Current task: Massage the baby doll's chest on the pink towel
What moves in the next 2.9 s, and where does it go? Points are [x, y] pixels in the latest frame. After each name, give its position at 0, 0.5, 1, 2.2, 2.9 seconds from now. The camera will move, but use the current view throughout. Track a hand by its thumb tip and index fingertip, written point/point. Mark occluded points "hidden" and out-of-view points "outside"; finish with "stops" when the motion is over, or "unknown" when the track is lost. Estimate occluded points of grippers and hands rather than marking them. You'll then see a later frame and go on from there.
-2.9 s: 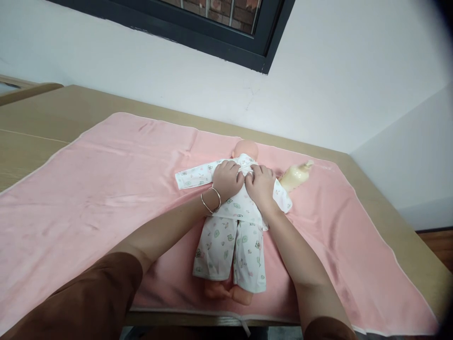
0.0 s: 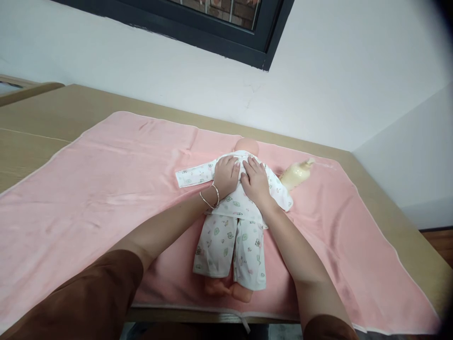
left hand: [238, 163]/[240, 160] [238, 164]/[238, 160] [239, 167]/[239, 160] [290, 158]/[308, 166] [261, 164]/[274, 169]
right hand: [244, 174]/[243, 161] [241, 174]/[242, 161] [244, 174]/[245, 162] [307, 168]/[299, 170] [302, 160]/[299, 171]

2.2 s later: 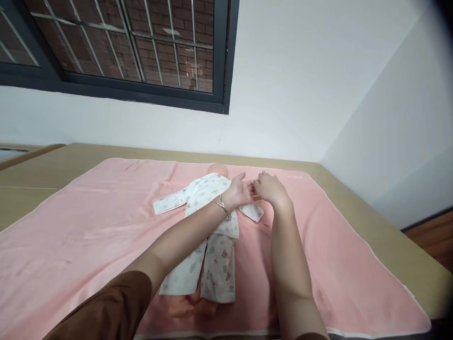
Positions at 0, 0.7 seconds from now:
left hand: [246, 174]/[260, 179] [218, 183]/[231, 185]

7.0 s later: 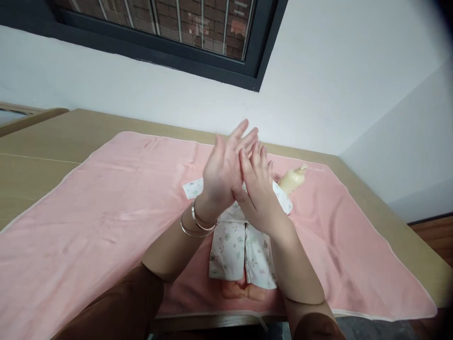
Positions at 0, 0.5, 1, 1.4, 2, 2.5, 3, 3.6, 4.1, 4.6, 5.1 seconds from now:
left hand: [217, 133]/[257, 121] [231, 148]/[239, 151] [231, 163]/[238, 166] [232, 163]/[238, 167] [235, 165]/[240, 167] [234, 165]/[239, 169] [238, 166]/[242, 167] [237, 173]/[237, 164] [238, 168]/[242, 170] stops
right hand: [231, 184]/[241, 148] [244, 186]/[243, 171] [241, 175]/[235, 168] [244, 178]/[247, 168] [244, 187]/[252, 175] [246, 171]/[240, 168] [255, 173]/[251, 170] [252, 174]/[250, 172] [256, 173]/[251, 172] stops

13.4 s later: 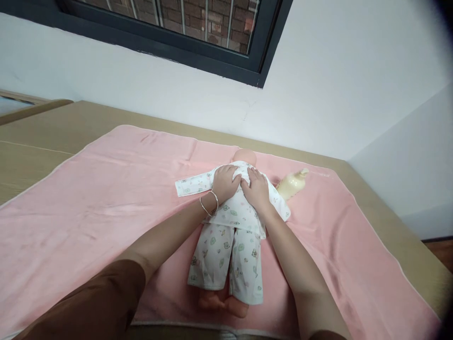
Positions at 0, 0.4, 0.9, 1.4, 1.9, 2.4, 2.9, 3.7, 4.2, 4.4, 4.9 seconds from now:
left hand: [238, 174]/[239, 169] [239, 179]/[242, 169] [241, 177]/[242, 169] [238, 174]/[237, 180] [239, 175]/[241, 170] [236, 175]/[237, 178] [239, 176]/[240, 174] [236, 174]/[236, 182] [237, 175]/[240, 171] [237, 175]/[240, 169] [237, 176]/[237, 182]
right hand: [243, 179]/[246, 169] [243, 178]/[246, 169] [245, 176]/[245, 168] [246, 179]/[245, 182] [245, 179]/[247, 168] [246, 179]/[247, 176] [246, 179]/[245, 169] [247, 180]/[246, 180] [247, 179]/[248, 171] [247, 178]/[248, 168] [248, 179]/[247, 181]

